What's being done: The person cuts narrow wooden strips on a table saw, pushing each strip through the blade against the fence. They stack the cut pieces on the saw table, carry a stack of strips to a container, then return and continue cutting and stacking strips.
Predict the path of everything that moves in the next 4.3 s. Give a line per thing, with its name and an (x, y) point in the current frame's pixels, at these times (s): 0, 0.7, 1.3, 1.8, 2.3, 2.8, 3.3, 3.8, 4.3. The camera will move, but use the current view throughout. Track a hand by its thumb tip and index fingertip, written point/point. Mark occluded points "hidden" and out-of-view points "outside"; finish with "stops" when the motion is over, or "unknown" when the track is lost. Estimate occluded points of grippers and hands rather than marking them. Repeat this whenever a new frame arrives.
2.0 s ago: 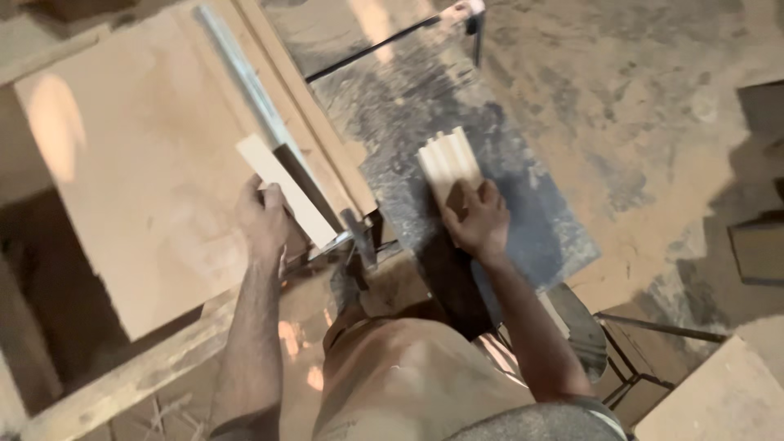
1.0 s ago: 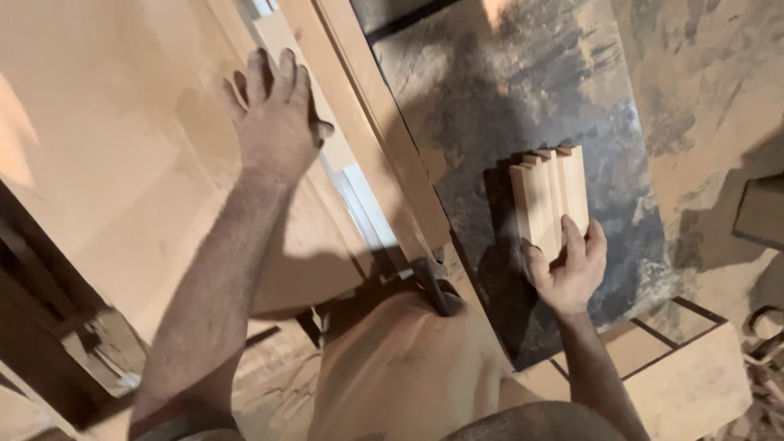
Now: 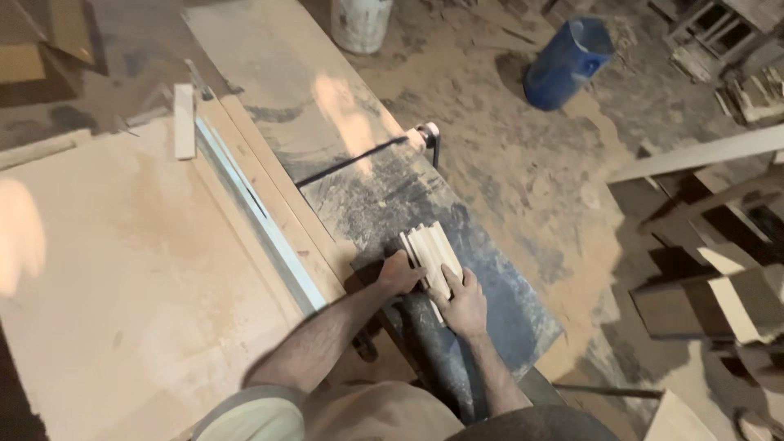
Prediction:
bundle of wooden strips: (434, 260) (428, 263) (434, 282) (431, 279) (429, 270) (423, 265) (423, 269) (431, 280) (430, 279)
narrow wooden strip: (416, 272) (298, 283) (269, 254) (187, 135) (181, 123) stops
narrow wooden strip: hidden hidden hidden hidden hidden (394, 277) (291, 288) (274, 270) (213, 176)
left hand: (430, 267)/(414, 259) (298, 284)/(288, 267) (280, 270)/(265, 239) (210, 148)/(198, 133) (427, 280)/(409, 276) (393, 269)/(387, 264) (285, 290)/(274, 273) (286, 301)/(264, 256) (216, 183)/(207, 164)
right hand: (430, 291)/(445, 265) (425, 295)/(437, 269) (432, 313)/(446, 286) (426, 312)/(445, 286) (426, 306)/(441, 277) (422, 298)/(431, 276) (420, 301)/(432, 274) (430, 315)/(443, 286) (426, 311)/(443, 286)

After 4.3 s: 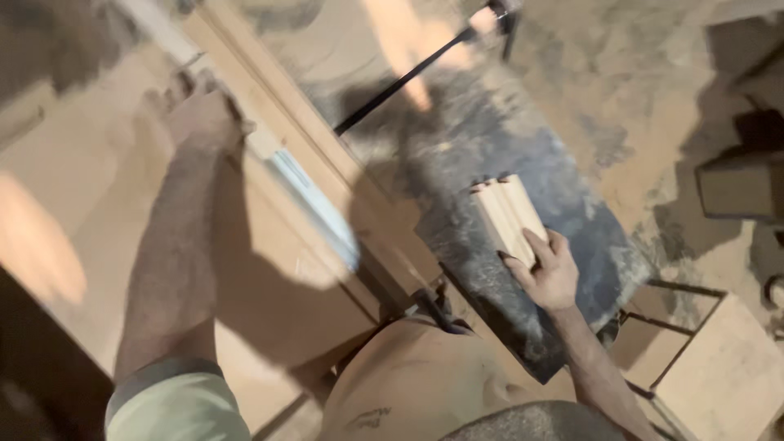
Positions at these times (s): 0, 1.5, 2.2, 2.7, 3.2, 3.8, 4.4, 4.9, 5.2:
bundle of wooden strips: (511, 220) (503, 215) (505, 233) (492, 228) (498, 206) (500, 215) (509, 227) (502, 228) (500, 224)
narrow wooden strip: hidden (369, 258) (272, 163) (184, 63) (184, 63) hidden hidden hidden hidden
narrow wooden strip: hidden hidden hidden hidden (461, 200) (353, 240) (311, 203) (175, 50) hidden
left hand: (241, 120)/(223, 94) (361, 248)/(337, 226) (293, 197)/(249, 145) (299, 107)/(256, 76) (467, 193)/(460, 189) (358, 246)/(339, 230) (332, 227)/(297, 187) (211, 60)/(172, 21) (448, 189)/(435, 196)
right hand: (507, 259)/(527, 229) (500, 260)/(519, 235) (509, 280)/(527, 253) (496, 280)/(514, 251) (492, 264)/(499, 234) (502, 260)/(508, 239) (514, 273)/(523, 253) (505, 277)/(517, 253) (497, 273)/(513, 246)

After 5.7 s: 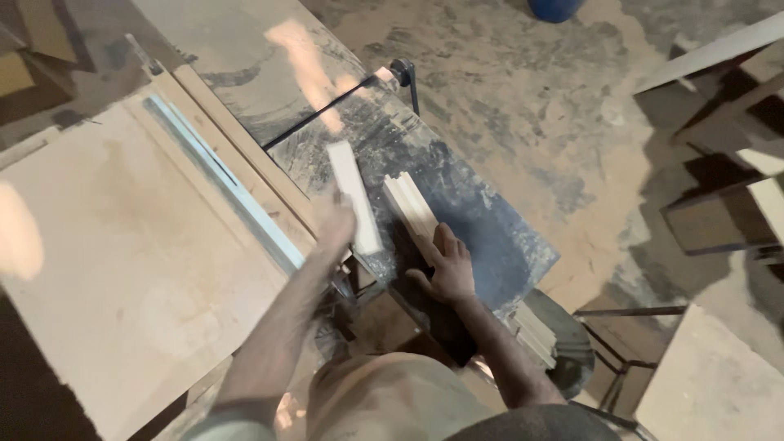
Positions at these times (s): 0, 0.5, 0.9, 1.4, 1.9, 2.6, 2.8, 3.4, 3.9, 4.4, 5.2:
bundle of wooden strips: (413, 214) (411, 211) (417, 219) (433, 236) (425, 230) (411, 217) (408, 216) (410, 214) (419, 221) (433, 235) (421, 218)
narrow wooden strip: (355, 198) (288, 263) (293, 260) (240, 208) (146, 99) hidden hidden hidden hidden hidden hidden
narrow wooden strip: hidden hidden hidden hidden hidden (374, 215) (290, 216) (279, 251) (283, 248) (224, 183) hidden
left hand: (345, 192)/(343, 171) (285, 265)/(292, 246) (308, 286)/(278, 247) (258, 235)/(228, 194) (168, 114)/(155, 101) (366, 214)/(368, 211) (283, 219)/(283, 212) (276, 260)/(277, 246) (292, 273)/(275, 232) (232, 209)/(217, 170) (417, 215)/(402, 225)
right hand: (411, 272)/(420, 234) (413, 264)/(418, 234) (422, 270)/(424, 238) (436, 285)/(444, 256) (424, 283)/(435, 249) (408, 276)/(421, 237) (408, 270)/(417, 237) (412, 266)/(417, 233) (425, 273)/(429, 244) (436, 282)/(444, 255) (417, 273)/(425, 235)

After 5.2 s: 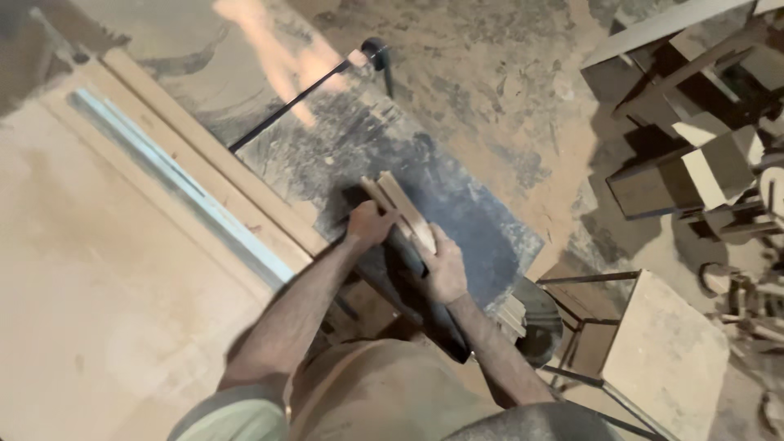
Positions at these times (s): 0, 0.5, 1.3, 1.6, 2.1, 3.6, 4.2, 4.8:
bundle of wooden strips: (407, 217) (391, 212) (397, 215) (405, 221) (414, 231) (399, 208) (409, 214) (418, 226)
narrow wooden strip: (387, 211) (245, 280) (267, 263) (243, 242) (162, 175) (57, 86) stops
narrow wooden strip: hidden hidden hidden hidden hidden (254, 253) (245, 238) (144, 146)
left hand: (400, 211)/(384, 221) (242, 246)/(236, 240) (286, 277)/(253, 246) (264, 258)/(230, 224) (183, 189)/(153, 157) (246, 239)/(244, 242) (254, 242)/(237, 227) (144, 128)/(130, 113)
right hand: (407, 272)/(413, 235) (401, 257)/(403, 231) (407, 261)/(408, 234) (417, 266)/(418, 241) (423, 273)/(428, 249) (402, 256)/(403, 223) (418, 258)/(423, 233) (430, 266)/(445, 240)

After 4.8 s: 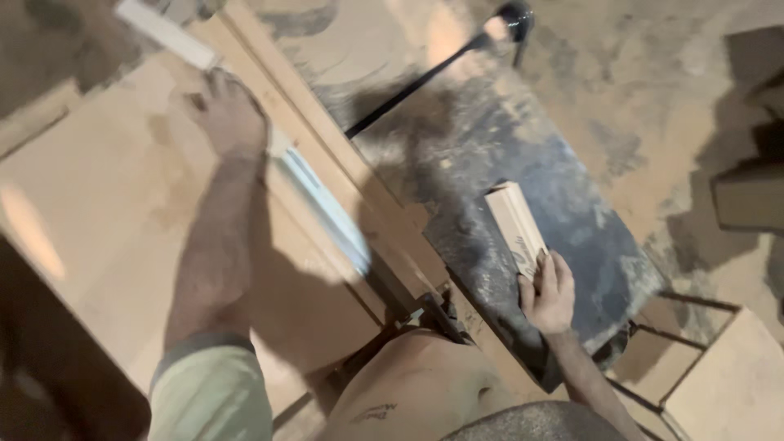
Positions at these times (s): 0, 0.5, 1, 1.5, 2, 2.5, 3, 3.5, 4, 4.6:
bundle of wooden strips: (517, 230) (495, 234) (503, 265) (497, 269) (495, 238) (507, 257) (516, 262) (471, 242) (526, 237) (513, 242)
narrow wooden strip: hidden hidden (480, 284) (433, 304) (367, 246) (336, 209) (234, 80) (219, 60) stops
narrow wooden strip: hidden hidden hidden hidden hidden hidden hidden hidden (348, 280) (366, 251)
left hand: (248, 87)/(233, 67) (483, 239)/(471, 196) (479, 274)/(475, 243) (433, 298)/(418, 269) (367, 240)/(352, 225) (342, 202)/(322, 185) (232, 60)/(216, 47) (464, 254)/(457, 225) (346, 289)/(348, 260) (370, 249)/(353, 233)
right hand: (522, 277)/(546, 253) (496, 270)/(509, 257) (486, 327)/(494, 306) (506, 319)/(508, 283) (514, 279)/(515, 257) (527, 295)/(530, 277) (531, 303)/(539, 282) (494, 285)/(479, 258) (531, 272)/(538, 255) (523, 277)/(528, 263)

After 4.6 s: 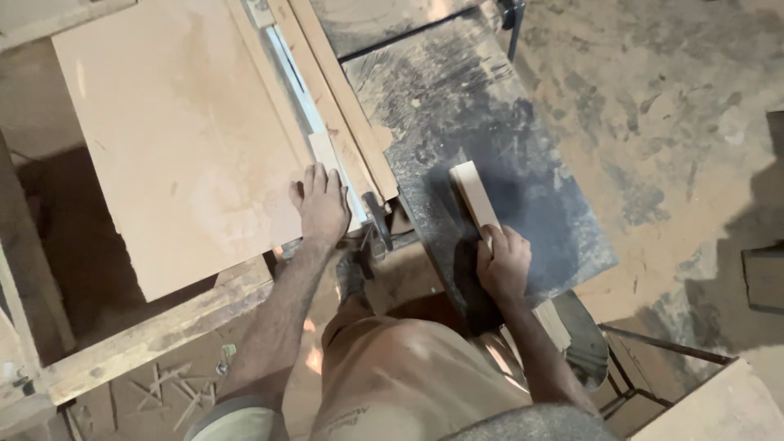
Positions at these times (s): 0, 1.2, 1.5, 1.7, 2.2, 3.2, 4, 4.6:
bundle of wooden strips: (477, 206) (499, 226) (438, 196) hidden hidden hidden hidden hidden
narrow wooden strip: (337, 181) outside outside outside outside hidden hidden hidden
narrow wooden strip: hidden hidden hidden (384, 178) (321, 185) (322, 143) outside outside
narrow wooden strip: hidden hidden hidden (424, 200) (471, 199) (483, 212) (499, 204) (370, 217)
left hand: (345, 188)/(333, 171) outside (401, 189)/(399, 164) (402, 209)/(401, 176) (322, 198)/(312, 164) (331, 171)/(321, 151) outside (342, 198)/(383, 212)
right hand: (482, 243)/(487, 228) (500, 260)/(511, 245) (442, 240)/(439, 221) (426, 245)/(426, 219) (478, 234)/(485, 216) (488, 247)/(494, 229) (496, 243)/(507, 232) (402, 245)/(397, 224)

